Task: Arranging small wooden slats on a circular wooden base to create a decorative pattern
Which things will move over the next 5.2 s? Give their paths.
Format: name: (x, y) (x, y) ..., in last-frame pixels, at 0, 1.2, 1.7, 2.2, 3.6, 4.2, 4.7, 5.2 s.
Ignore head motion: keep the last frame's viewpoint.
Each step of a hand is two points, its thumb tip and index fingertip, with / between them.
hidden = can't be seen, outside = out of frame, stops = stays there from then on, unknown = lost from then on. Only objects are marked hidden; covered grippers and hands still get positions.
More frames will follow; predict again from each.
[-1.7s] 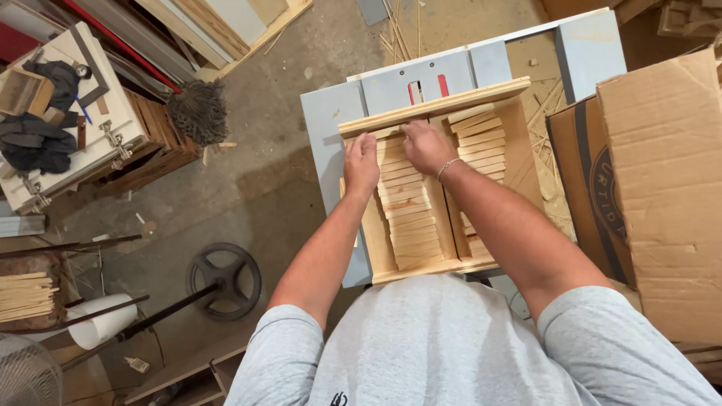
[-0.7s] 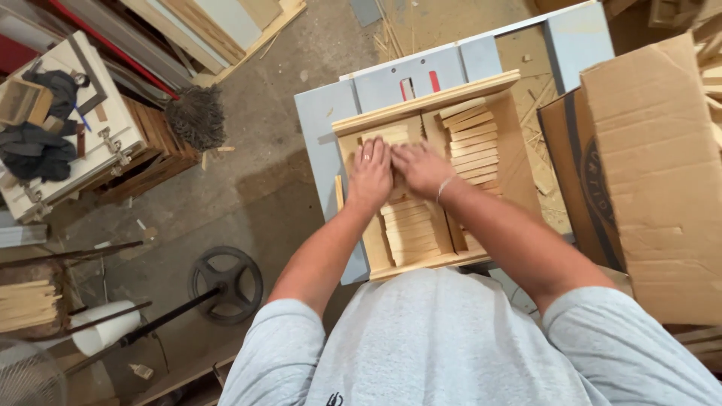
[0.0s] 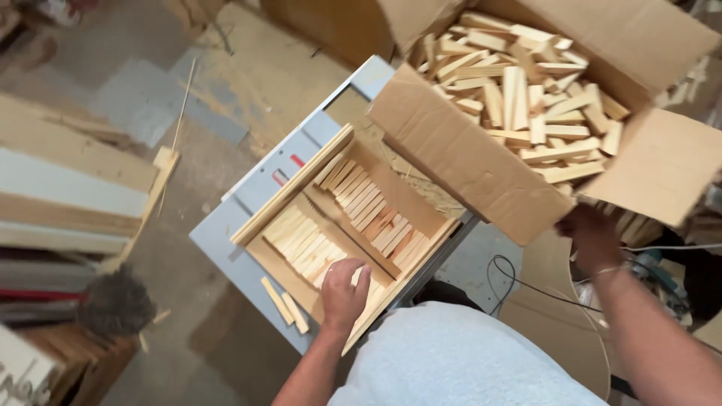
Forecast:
cardboard box of wood pieces: (525, 107) (501, 106) (505, 95) (510, 94) (517, 106) (490, 110) (496, 111) (493, 97)
left hand: (367, 267)/(366, 265) (541, 250)/(500, 203) (609, 196)/(564, 138) (591, 153)/(551, 106) (495, 70)/(470, 62) (474, 77)/(454, 55) (457, 41)/(438, 37) outside
right hand: (559, 230)/(562, 223) (545, 162)/(523, 133) (526, 89)/(508, 88) (641, 57)/(645, 11) outside/(702, 80) (603, 90)/(614, 62) (538, 190)/(523, 195) (671, 143)/(679, 125)

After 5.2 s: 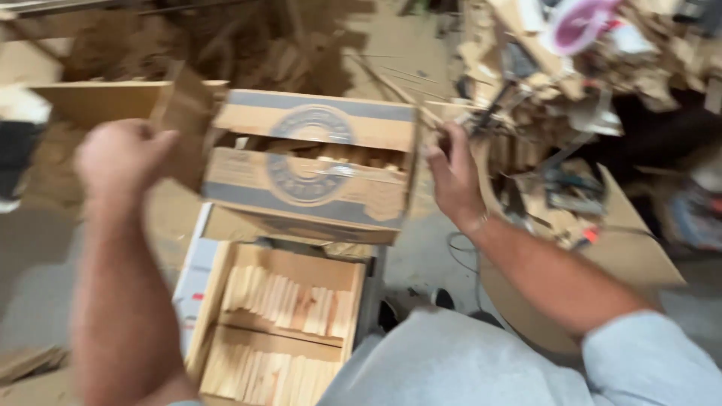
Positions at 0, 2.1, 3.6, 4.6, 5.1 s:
cardboard box of wood pieces: (310, 164) (522, 264) (447, 213) stops
left hand: (172, 138)/(159, 155) (454, 218)/(450, 218) (418, 237)/(415, 241) (456, 299)/(449, 297) (422, 333)/(419, 333)

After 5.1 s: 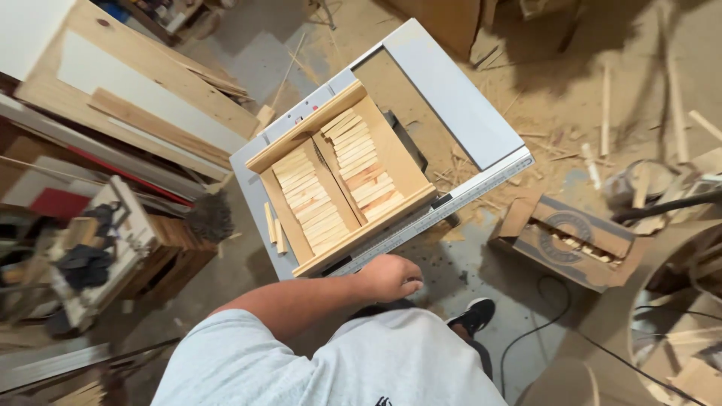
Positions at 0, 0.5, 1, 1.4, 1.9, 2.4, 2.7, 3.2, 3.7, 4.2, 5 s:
round wooden board: hidden hidden (434, 221) (408, 154) (381, 156) (365, 149) stops
left hand: (419, 283)/(418, 281) (361, 288)/(365, 286) (332, 220)/(346, 211) (292, 191)/(300, 188) (296, 207)/(301, 210) (284, 189)/(276, 167) (283, 187)/(273, 172) (258, 202)/(257, 181) (259, 198)/(256, 180) (255, 216)/(248, 195) (305, 228)/(315, 205)

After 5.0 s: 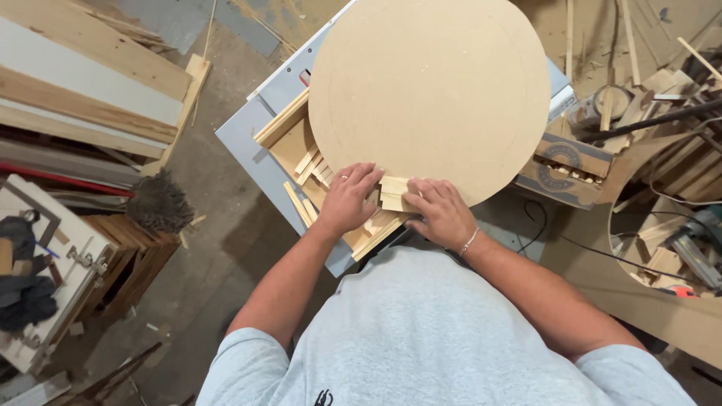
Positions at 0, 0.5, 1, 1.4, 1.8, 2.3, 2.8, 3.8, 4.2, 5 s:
tapered wooden slat: (395, 188) (404, 192) (401, 193) (397, 196) (398, 194) (396, 191) (396, 192) (396, 203) (403, 205) (405, 195)
tapered wooden slat: (394, 197) (401, 202) (405, 202) (413, 206) (419, 203) (447, 183) (449, 173) (456, 169) stops
tapered wooden slat: (394, 206) (403, 210) (403, 209) (411, 215) (416, 212) (445, 192) (445, 183) (453, 179) (453, 179) (444, 180)
left hand: (373, 201)/(383, 172) (382, 201)/(387, 182) (392, 207)/(388, 184) (382, 206)/(381, 183) (380, 208)/(377, 183) (376, 203)/(374, 179) (379, 203)/(372, 176) (378, 202)/(384, 196) (369, 189)/(373, 186) (391, 203)/(389, 187)
right hand: (408, 223)/(404, 196) (422, 216)/(418, 208) (416, 216)/(417, 199) (423, 217)/(426, 203) (428, 218)/(429, 199) (456, 196)/(455, 179) (450, 190)/(455, 168) (415, 212)/(416, 202) (421, 211)/(427, 210) (446, 190)/(452, 178)

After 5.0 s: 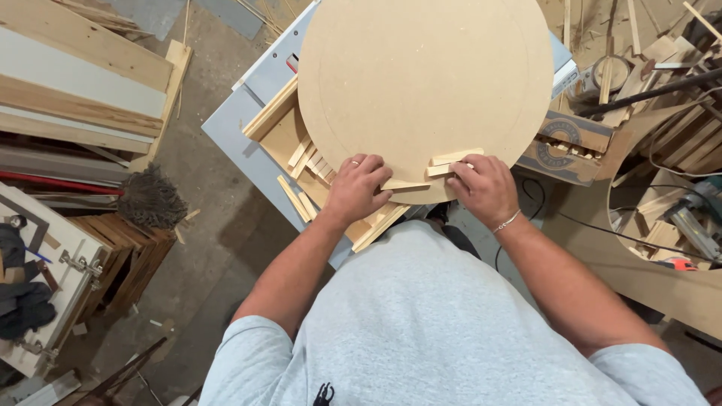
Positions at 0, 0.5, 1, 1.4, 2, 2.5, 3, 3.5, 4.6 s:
tapered wooden slat: hidden hidden (372, 178) (379, 178) (388, 177) (389, 180) (391, 183) (390, 182) (395, 186)
tapered wooden slat: (444, 169) (440, 171) (441, 174) (427, 196) (419, 193) (420, 190) (407, 193) stops
left hand: (391, 195)/(387, 178) (392, 196)/(389, 178) (375, 199)/(372, 166) (394, 199)/(390, 176) (364, 184)/(371, 171) (370, 194)/(378, 173) (374, 196)/(379, 177) (375, 196)/(379, 176) (385, 205)/(385, 178)
right hand: (447, 179)/(453, 167) (442, 182)/(444, 170) (450, 180)/(455, 171) (437, 198)/(443, 194) (427, 194)/(430, 188) (425, 194)/(431, 183) (427, 192)/(435, 190) (420, 188)/(433, 184) (462, 174)/(468, 167)

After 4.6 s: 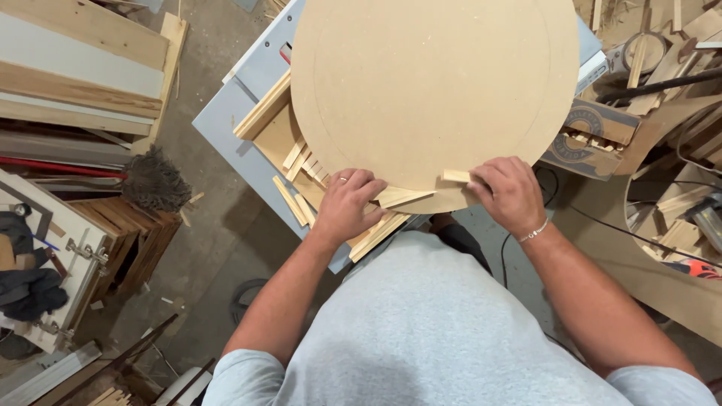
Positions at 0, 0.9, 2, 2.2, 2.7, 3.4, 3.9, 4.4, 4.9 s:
tapered wooden slat: (460, 176) (422, 202) (416, 205) stops
left hand: (384, 215)/(384, 187) (384, 215)/(384, 188) (403, 222)/(392, 183) (406, 216)/(398, 187) (407, 213)/(399, 188) (252, 189)/(250, 189) (320, 188)/(293, 150) (312, 176)/(298, 136) (310, 184)/(288, 149)
right hand: (467, 184)/(473, 176) (437, 196)/(445, 190) (431, 200)/(437, 187) (431, 196)/(437, 189) (434, 193)/(439, 193) (472, 190)/(481, 173) (455, 203)/(461, 186) (473, 203)/(477, 190) (479, 197)/(487, 185)

